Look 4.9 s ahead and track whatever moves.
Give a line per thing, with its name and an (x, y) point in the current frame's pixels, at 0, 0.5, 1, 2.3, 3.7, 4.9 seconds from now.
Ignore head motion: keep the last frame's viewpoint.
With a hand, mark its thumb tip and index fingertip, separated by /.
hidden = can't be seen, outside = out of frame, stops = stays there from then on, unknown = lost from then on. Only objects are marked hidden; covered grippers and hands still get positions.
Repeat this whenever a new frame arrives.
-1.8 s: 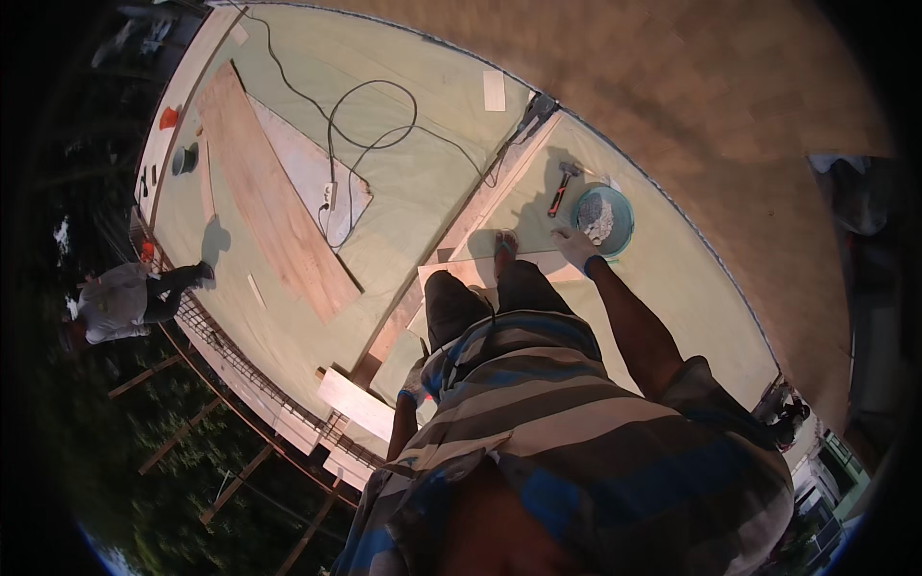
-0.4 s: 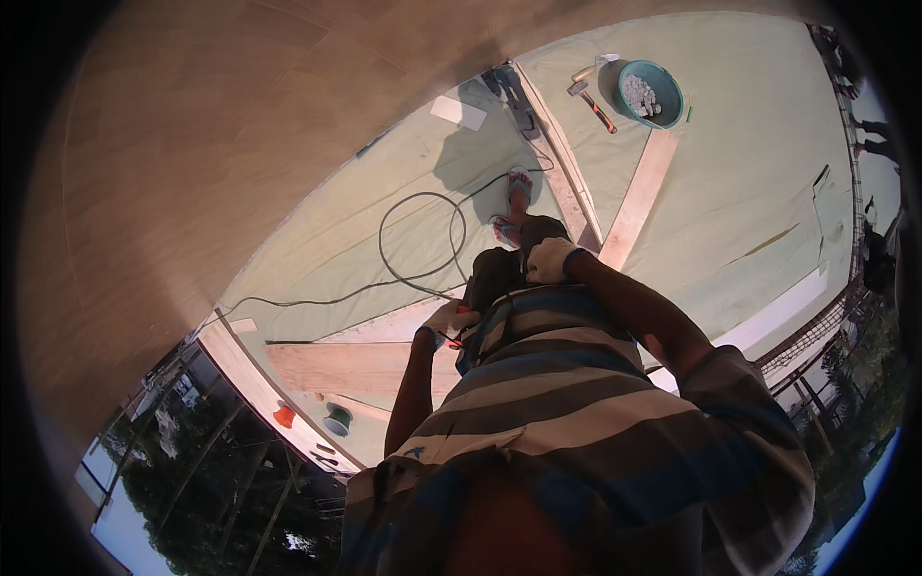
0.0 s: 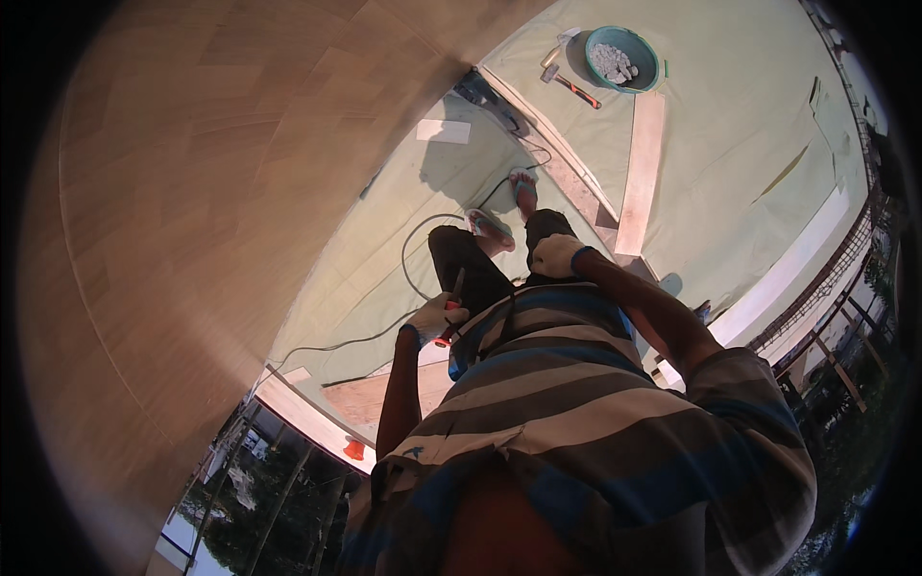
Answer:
chisel with orange grip and guard: (451, 308) (417, 279) (374, 256) (456, 141) (461, 111) (464, 106)
club hammer with orange-black handle: (571, 86) (571, 86) (571, 86) (567, 82) (484, 137) (479, 135)
left hand: (467, 313)/(459, 308) (426, 290)/(418, 282) (376, 272)/(375, 265) (460, 132)/(463, 140) (454, 95)/(461, 102) (462, 96)/(466, 100)
right hand: (536, 268)/(543, 267) (501, 263)/(508, 266) (438, 285)/(448, 287) (579, 90)/(588, 85) (480, 142)/(484, 132) (477, 140)/(479, 131)

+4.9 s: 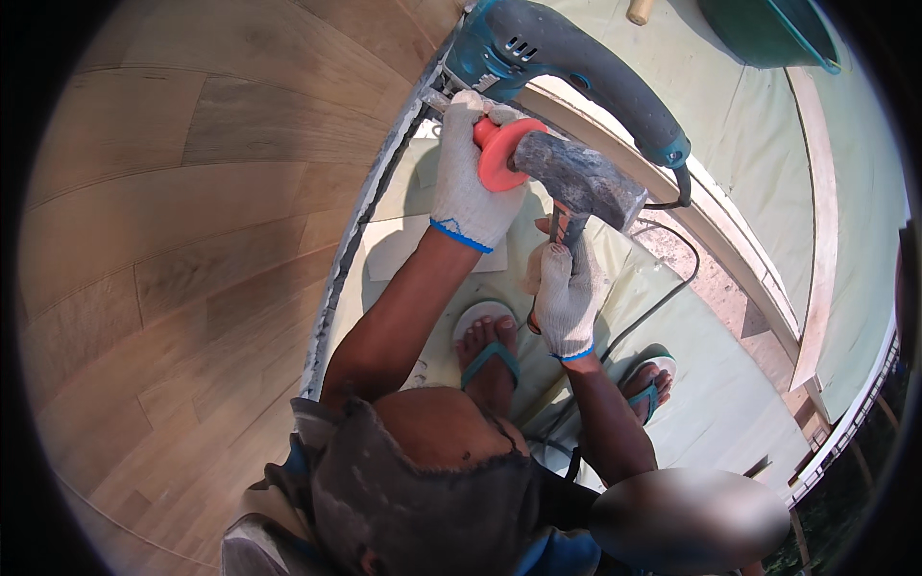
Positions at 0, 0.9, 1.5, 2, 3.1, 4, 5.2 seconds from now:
chisel with orange grip and guard: (484, 134) (493, 143) (491, 110) (489, 113) (500, 156) (487, 170) (496, 132)
club hammer with orange-black handle: (565, 230) (571, 247) (570, 231) (575, 228) (593, 241) (593, 241) (616, 248)
left hand: (469, 98)/(486, 113) (481, 104)/(496, 122) (466, 81)/(489, 95) (464, 96)/(481, 95) (507, 154)/(514, 156) (507, 181)/(498, 163) (477, 108)/(499, 122)
right hand: (550, 245)/(544, 215) (562, 258)/(559, 239) (540, 243)/(534, 226) (542, 240)/(534, 229) (574, 251)/(563, 238) (616, 234)/(548, 237) (605, 242)/(592, 224)

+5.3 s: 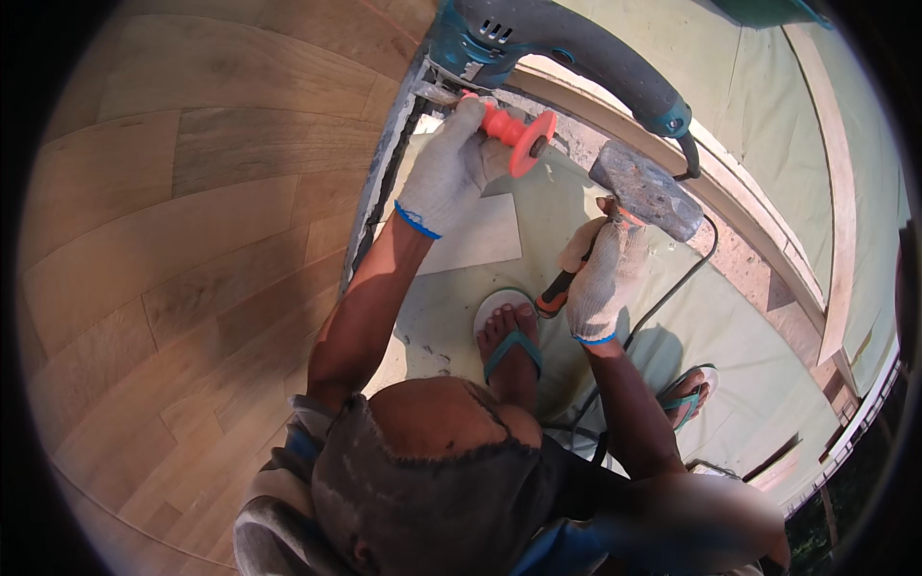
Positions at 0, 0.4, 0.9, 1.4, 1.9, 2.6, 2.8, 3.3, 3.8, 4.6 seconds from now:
club hammer with orange-black handle: (615, 230) (631, 235) (653, 249) (667, 263) (681, 261) (621, 237) (606, 232) (613, 230) (605, 232) (679, 268)
left hand: (467, 100)/(494, 111) (472, 93)/(494, 103) (469, 94)/(491, 102) (472, 94)/(494, 102) (472, 95)/(490, 100) stops
right hand: (606, 224)/(593, 203) (626, 224)/(618, 205) (654, 241)/(639, 214) (676, 266)/(655, 230) (698, 257)/(666, 225) (626, 230)/(602, 213) (605, 223)/(586, 212) (617, 220)/(593, 212) (611, 223)/(581, 217) (696, 267)/(668, 236)

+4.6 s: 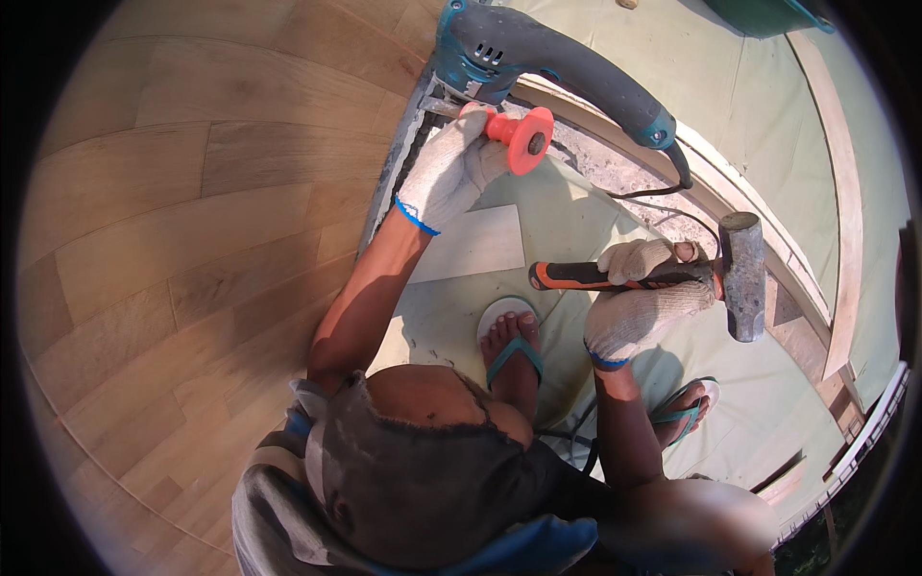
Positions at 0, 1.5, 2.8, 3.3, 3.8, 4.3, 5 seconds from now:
club hammer with orange-black handle: (670, 275) (589, 248) (564, 228) (574, 221) (604, 244) (620, 249) (562, 223)
left hand: (471, 113)/(486, 114) (487, 124)/(504, 129) (479, 119)/(494, 119) (475, 111)/(492, 113) (470, 111)/(488, 113) (463, 118)/(479, 120) (473, 117)/(486, 120)
right hand: (687, 274)/(660, 244) (586, 241)/(568, 235) (564, 213)/(558, 217) (579, 206)/(560, 210) (606, 230)/(581, 233) (638, 239)/(602, 235) (566, 207)/(551, 220)

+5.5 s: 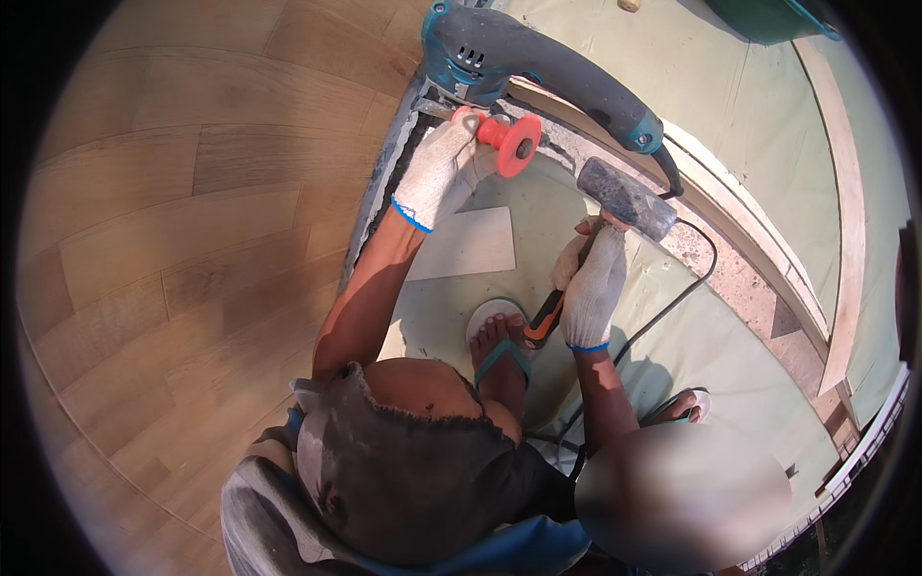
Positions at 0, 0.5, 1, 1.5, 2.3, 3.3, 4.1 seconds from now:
chisel with orange grip and guard: (484, 128) (479, 127) (484, 167) (483, 131) (468, 217) (450, 239) (440, 247)
club hammer with orange-black handle: (599, 239) (630, 267) (595, 241) (587, 248) (552, 256) (521, 217) (508, 154)
left hand: (468, 110)/(485, 112) (459, 111)/(474, 114) (474, 145)/(493, 153) (461, 112)/(481, 112) (471, 196)/(481, 217) (468, 248)/(447, 227) (447, 259)/(434, 238)
right hand: (610, 225)/(580, 226) (648, 260)/(612, 238) (609, 228)/(576, 225) (594, 233)/(566, 230) (531, 249)/(538, 247) (507, 202)/(503, 204) (508, 128)/(505, 134)

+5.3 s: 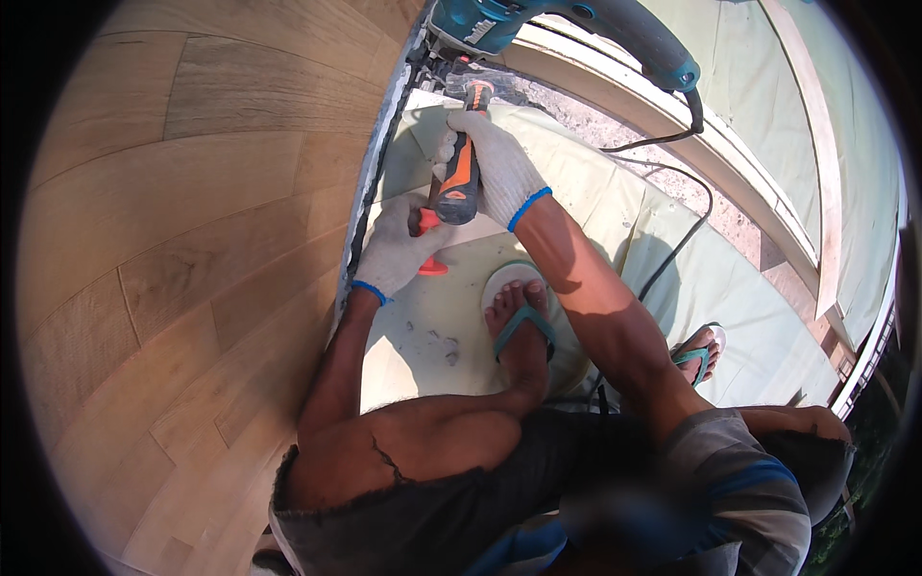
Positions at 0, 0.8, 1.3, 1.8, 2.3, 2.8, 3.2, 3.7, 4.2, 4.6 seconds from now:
chisel with orange grip and guard: (431, 220) (478, 123) (480, 132) (463, 141) (446, 145) (440, 148) (450, 139) (444, 153) (435, 157) (426, 163)
club hammer with orange-black handle: (470, 137) (544, 190) (534, 192) (530, 189) (514, 188) (512, 189) (521, 188) (511, 191) (494, 192) (497, 196)
left hand: (446, 228)/(426, 210) (463, 98)/(472, 107) (479, 112)/(485, 126) (460, 117)/(466, 122) (439, 121)/(450, 128) (432, 121)/(442, 128) (442, 118)/(450, 125) (440, 126)/(443, 137) (423, 134)/(441, 156) (417, 139)/(430, 149)
right hand: (453, 117)/(448, 129) (526, 202)/(520, 198) (515, 214)/(513, 199) (516, 215)/(512, 208) (504, 219)/(501, 216) (504, 220)/(501, 218) (509, 217)/(508, 220) (506, 228)/(519, 234) (501, 237)/(503, 246) (511, 236)/(505, 230)

